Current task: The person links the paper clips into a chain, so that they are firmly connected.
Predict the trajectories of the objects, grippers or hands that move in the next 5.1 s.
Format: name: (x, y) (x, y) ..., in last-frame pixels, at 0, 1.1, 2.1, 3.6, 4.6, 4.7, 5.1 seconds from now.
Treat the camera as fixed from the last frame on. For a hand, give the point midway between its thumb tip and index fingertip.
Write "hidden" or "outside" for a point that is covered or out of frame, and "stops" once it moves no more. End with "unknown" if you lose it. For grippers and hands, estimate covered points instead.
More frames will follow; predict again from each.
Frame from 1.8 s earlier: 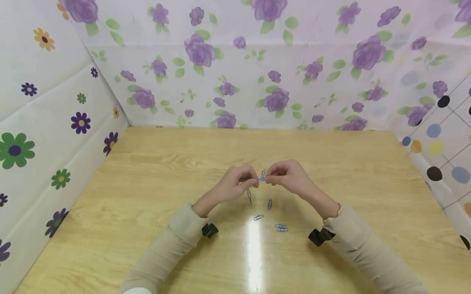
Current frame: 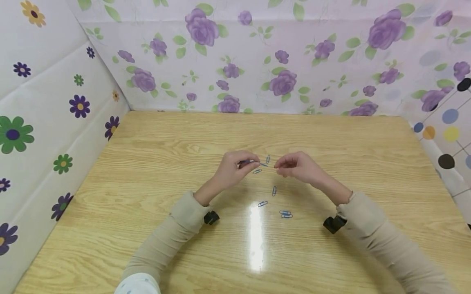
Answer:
blue paper clip chain: (249, 163) (244, 178) (249, 182) stops
blue paper clip: (274, 190) (274, 193) (281, 171) (267, 167) (265, 167) (266, 167) (272, 167)
right hand: (273, 169) (272, 191) (275, 167) (266, 164) (265, 168) (265, 168) (271, 167)

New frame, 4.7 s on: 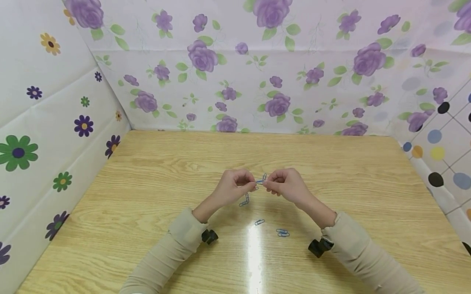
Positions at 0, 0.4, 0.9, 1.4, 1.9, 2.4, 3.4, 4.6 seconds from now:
blue paper clip chain: (247, 197) (247, 197) (249, 184) stops
blue paper clip: (282, 230) (282, 230) (282, 230) (282, 230) (282, 230) (282, 230) (282, 219) (272, 184)
right hand: (262, 183) (267, 183) (266, 184) (266, 184) (273, 206) (277, 228) (280, 217) (270, 182)

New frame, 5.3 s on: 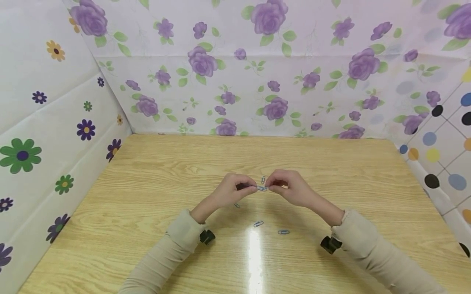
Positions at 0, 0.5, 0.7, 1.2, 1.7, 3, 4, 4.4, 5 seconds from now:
blue paper clip chain: (247, 188) (246, 189) (246, 189) (242, 192) (239, 205) stops
blue paper clip: (283, 232) (283, 232) (283, 232) (283, 232) (283, 232) (283, 232) (281, 219) (281, 203) (278, 188)
right hand: (263, 186) (262, 186) (263, 187) (265, 185) (261, 186) (280, 228) (279, 216) (274, 200) (276, 183)

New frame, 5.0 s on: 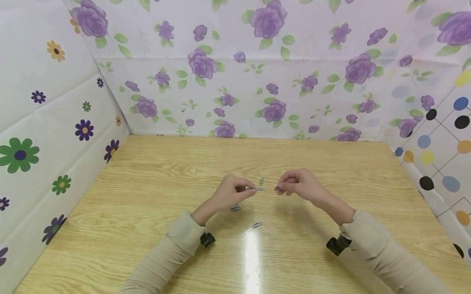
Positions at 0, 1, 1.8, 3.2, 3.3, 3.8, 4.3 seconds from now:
blue paper clip: (277, 189) (263, 188) (267, 189) (251, 182) stops
left hand: (253, 190) (254, 190) (254, 188) (244, 182) stops
right hand: (274, 184) (263, 186) (266, 188) (260, 176) (259, 176) (259, 183) (260, 177)

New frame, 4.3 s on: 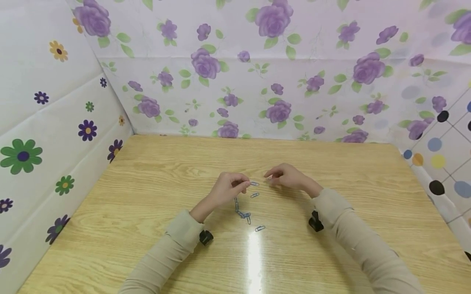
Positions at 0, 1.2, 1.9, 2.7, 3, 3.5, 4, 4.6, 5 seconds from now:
blue paper clip: (268, 180) (258, 183) (258, 185) (256, 181) (254, 180) (245, 169) (243, 168) (244, 170) (244, 172)
blue paper clip: (255, 195) (255, 195) (255, 195) (255, 195) (255, 195) (255, 195) (255, 197) (258, 181) (260, 183)
left hand: (248, 183) (249, 185) (246, 180) (249, 182) (246, 181) (239, 171) stops
right hand: (264, 179) (257, 179) (259, 184) (256, 178) (257, 178) (255, 190) (253, 196) (253, 180) (257, 180)

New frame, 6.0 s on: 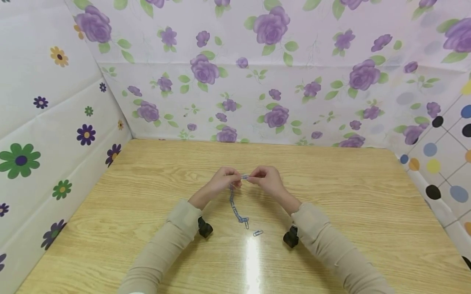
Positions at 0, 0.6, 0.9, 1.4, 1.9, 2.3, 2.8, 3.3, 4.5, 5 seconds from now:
blue paper clip: (258, 233) (258, 233) (258, 233) (258, 233) (258, 233) (258, 233) (258, 233) (260, 196) (257, 186) (254, 183)
left hand: (239, 177) (241, 176) (245, 179) (241, 180) (240, 181) (241, 183) (241, 183) (242, 183) (244, 188) (248, 183)
right hand: (246, 177) (250, 174) (249, 175) (255, 185) (260, 224) (256, 232) (257, 228) (259, 195) (259, 178) (255, 178)

